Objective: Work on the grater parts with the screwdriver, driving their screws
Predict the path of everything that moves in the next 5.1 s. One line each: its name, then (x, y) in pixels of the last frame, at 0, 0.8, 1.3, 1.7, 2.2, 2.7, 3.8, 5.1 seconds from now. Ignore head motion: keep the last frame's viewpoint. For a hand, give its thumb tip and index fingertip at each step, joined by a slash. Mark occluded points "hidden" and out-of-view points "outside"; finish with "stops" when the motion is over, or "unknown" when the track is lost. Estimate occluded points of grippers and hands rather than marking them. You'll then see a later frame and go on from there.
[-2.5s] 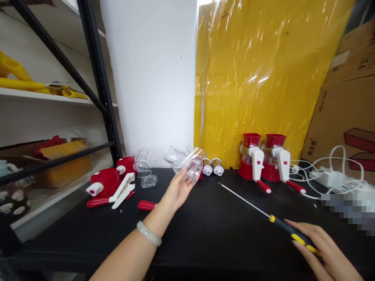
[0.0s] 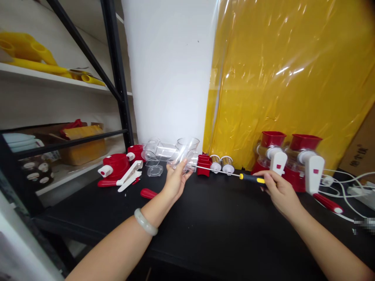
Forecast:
left hand: (187, 159)/(177, 162) (190, 160)/(180, 165) (190, 161)/(183, 166) (189, 160)/(184, 165) stops
right hand: (262, 175)/(255, 177) (264, 176)/(266, 166) (270, 174)/(267, 167) (262, 173)/(260, 173) (260, 173)/(260, 172) (266, 172)/(265, 170) (275, 174)/(269, 169) (269, 174)/(271, 172)

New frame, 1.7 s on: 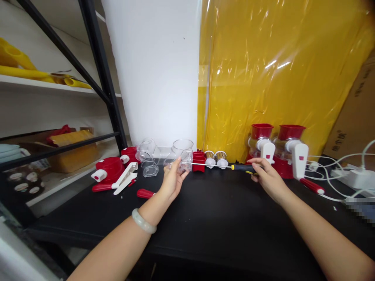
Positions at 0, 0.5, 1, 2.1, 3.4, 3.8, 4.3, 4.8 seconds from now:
right hand: (252, 164)/(251, 164) (249, 164)/(250, 163) (255, 163)/(254, 161) (263, 164)/(258, 160) (257, 164)/(260, 162) (253, 166)/(256, 163) (256, 166)/(256, 160) (259, 160)/(254, 163)

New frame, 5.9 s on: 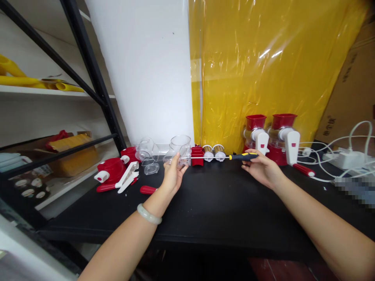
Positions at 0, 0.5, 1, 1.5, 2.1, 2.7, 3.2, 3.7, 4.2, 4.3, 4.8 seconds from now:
left hand: (180, 153)/(176, 158) (180, 153)/(177, 158) (180, 153)/(177, 157) (180, 152)/(178, 156) (181, 152)/(176, 157) (180, 153)/(177, 156) (180, 153)/(177, 156) (178, 153)/(175, 156) (178, 152)/(172, 158) (177, 152)/(170, 158) (179, 153)/(168, 155)
right hand: (248, 156)/(249, 153) (250, 152)/(248, 152) (251, 149)/(246, 157) (247, 151)/(246, 157) (247, 157)/(249, 155) (249, 152)/(246, 156) (247, 151)/(244, 159) (243, 154)/(240, 161) (240, 157)/(239, 162) stops

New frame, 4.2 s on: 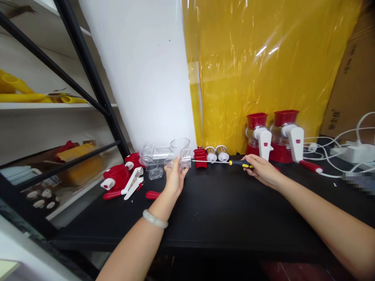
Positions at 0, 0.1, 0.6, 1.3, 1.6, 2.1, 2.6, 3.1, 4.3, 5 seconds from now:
right hand: (243, 157)/(243, 162) (243, 157)/(244, 162) (244, 156)/(246, 161) (244, 157)/(245, 161) (244, 157)/(245, 161) (246, 157)/(242, 159) (249, 157)/(248, 155) (254, 153)/(250, 154) (242, 150)/(246, 157) (247, 149)/(247, 155)

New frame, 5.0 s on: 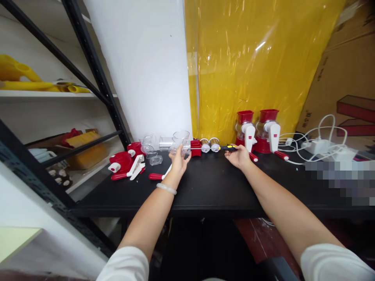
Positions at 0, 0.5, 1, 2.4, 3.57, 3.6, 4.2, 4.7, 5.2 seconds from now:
clear plastic grater housing: (179, 144) (179, 144) (178, 144) (178, 143) (184, 142) (185, 143) (187, 143) (183, 142) (183, 144)
left hand: (182, 145)/(176, 150) (183, 145)/(176, 150) (182, 145)/(175, 150) (182, 145)/(175, 149) (192, 151)/(179, 146) (193, 152)/(180, 146) (195, 151)/(183, 147) (175, 143)/(181, 142) (175, 142)/(181, 143)
right hand: (234, 141)/(234, 145) (231, 142)/(235, 146) (232, 140)/(235, 145) (230, 141)/(233, 147) (234, 142)/(235, 144) (234, 142)/(235, 144) (233, 144)/(237, 146) (238, 138)/(240, 142) (239, 138)/(240, 141)

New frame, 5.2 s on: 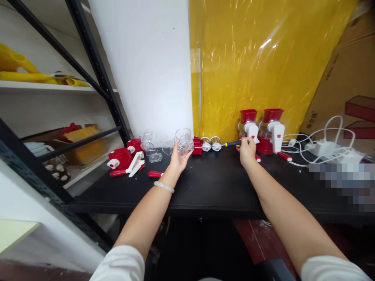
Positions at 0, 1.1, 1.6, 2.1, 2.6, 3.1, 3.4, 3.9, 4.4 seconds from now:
black and yellow screwdriver: (226, 144) (228, 146) (228, 146) (225, 143) (224, 144) (223, 148) (223, 148) (220, 154) (222, 156)
left hand: (175, 140)/(181, 140) (169, 139)/(179, 139) (171, 139)/(176, 141) (171, 140)/(176, 144) stops
right hand: (241, 137)/(242, 141) (241, 139)/(243, 142) (239, 140)/(242, 144) (238, 139)/(240, 140) (235, 140)/(238, 144) (233, 144)/(235, 146) (238, 143)/(234, 148) (228, 160)/(227, 154) (225, 161)/(224, 157)

